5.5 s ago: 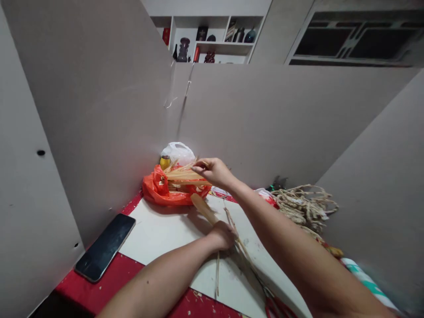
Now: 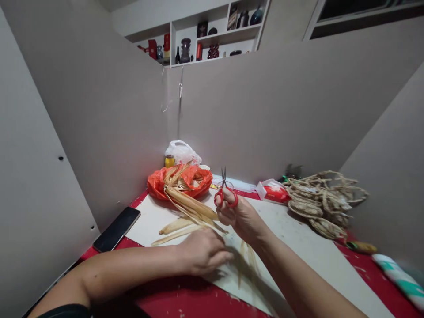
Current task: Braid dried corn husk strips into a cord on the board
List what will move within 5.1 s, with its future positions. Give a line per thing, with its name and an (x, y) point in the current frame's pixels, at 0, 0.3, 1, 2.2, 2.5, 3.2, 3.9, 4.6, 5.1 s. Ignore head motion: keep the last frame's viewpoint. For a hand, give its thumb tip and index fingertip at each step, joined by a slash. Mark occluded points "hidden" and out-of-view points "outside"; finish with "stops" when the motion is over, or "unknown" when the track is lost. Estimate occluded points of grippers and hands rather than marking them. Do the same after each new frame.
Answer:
small red-handled scissors: (225, 189) (200, 175) (192, 188) (189, 201) (188, 201) (187, 200) (185, 201) (188, 204) (186, 205)
dried corn husk bunch with stem: (185, 201) (185, 199) (165, 190) (170, 183) (173, 183) (176, 186) (175, 187) (179, 190) (176, 191)
left hand: (231, 259)/(222, 259) (175, 189)/(167, 195) (156, 184)/(149, 180) (167, 191)/(164, 187) (173, 190)/(168, 189) (177, 196)/(179, 202) (176, 197)/(178, 202) (181, 203)/(182, 209) (179, 204)/(181, 209)
right hand: (223, 188)/(220, 204) (194, 176)/(196, 183) (183, 194)/(188, 196) (186, 206)/(196, 214) (183, 207)/(192, 213) (184, 202)/(195, 210) (183, 206)/(196, 209) (187, 207)/(199, 212) (185, 211)/(198, 211)

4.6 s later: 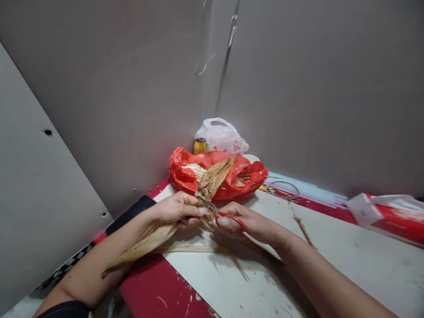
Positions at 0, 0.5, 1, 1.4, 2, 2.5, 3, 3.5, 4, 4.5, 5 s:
small red-handled scissors: (220, 214) (216, 215) (215, 209) (215, 208) (231, 185) (231, 187) (222, 200) (244, 176) (248, 173) (240, 179) (228, 188)
dried corn husk bunch with stem: (206, 190) (202, 190) (201, 185) (200, 185) (199, 206) (199, 194) (203, 197) (213, 185) (213, 182) (214, 186) (206, 196)
left hand: (207, 211)/(208, 218) (205, 214)/(207, 219) (204, 207)/(205, 214) (204, 206)/(203, 213) (193, 190)/(186, 190) (192, 198)/(186, 192) (200, 205)/(194, 193) (209, 199)/(204, 196) (203, 197)/(199, 191) (207, 204)/(208, 201) (208, 196)/(202, 202)
right hand: (217, 222)/(236, 229) (213, 227)/(235, 228) (214, 220)/(236, 225) (213, 215)/(235, 223) (226, 192)/(245, 209) (219, 197)/(231, 211) (217, 210)/(236, 220) (234, 186)/(243, 202) (241, 178)/(250, 194) (231, 186)/(237, 196) (215, 197)/(226, 211)

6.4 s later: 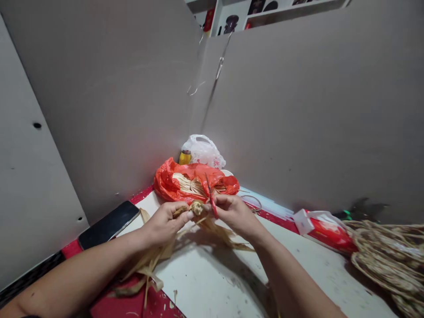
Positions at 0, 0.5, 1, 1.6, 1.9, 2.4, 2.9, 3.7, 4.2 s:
small red-handled scissors: (211, 198) (200, 227) (199, 230) (202, 231) (200, 228) (204, 226) (226, 203) (217, 216) (220, 212)
dried corn husk bunch with stem: (198, 212) (186, 203) (190, 207) (192, 209) (198, 210) (198, 211) (197, 225) (199, 213) (206, 197)
loose corn husk leaves: hidden hidden hidden hidden hidden hidden (145, 254) (144, 239) (152, 248)
left hand: (195, 213)/(193, 222) (182, 194)/(181, 214) (183, 207)/(182, 217) (191, 206)/(188, 223) (193, 210)/(192, 226) (193, 214)/(192, 227) (192, 211)/(187, 224) (169, 181)/(157, 189) (183, 194)/(183, 206)
right hand: (204, 208)/(213, 214) (190, 240)/(207, 259) (192, 234)/(204, 258) (199, 234)/(202, 259) (199, 227)/(195, 250) (202, 231)/(214, 247) (219, 210)/(232, 229) (221, 224)/(222, 219) (223, 218)/(228, 216)

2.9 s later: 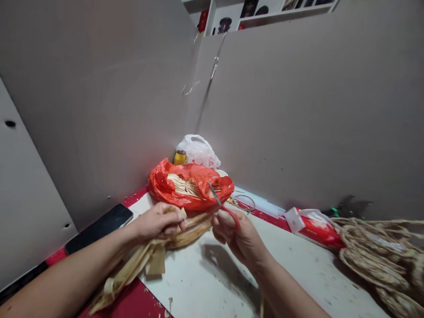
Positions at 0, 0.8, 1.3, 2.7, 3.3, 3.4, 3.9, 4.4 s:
small red-handled scissors: (222, 206) (213, 218) (216, 215) (200, 227) (216, 211) (222, 211) (193, 234) (218, 216)
dried corn husk bunch with stem: (192, 230) (195, 216) (201, 200) (194, 215) (199, 215) (198, 223) (183, 227) (204, 214)
loose corn husk leaves: (138, 263) (136, 247) (145, 255) (147, 254) (147, 248) (142, 248) (137, 250) (156, 259)
left hand: (187, 215)/(182, 228) (163, 184)/(151, 191) (178, 197)/(178, 209) (184, 213)/(182, 211) (177, 208)/(174, 205) (176, 204)/(172, 204) (171, 202)/(170, 196) (190, 212)/(186, 195)
right hand: (215, 213)/(228, 232) (217, 226)/(218, 221) (219, 221)/(224, 219) (204, 219)/(200, 244) (216, 209)/(217, 228) (209, 215)/(211, 226) (198, 239)/(200, 243) (206, 221)/(208, 227)

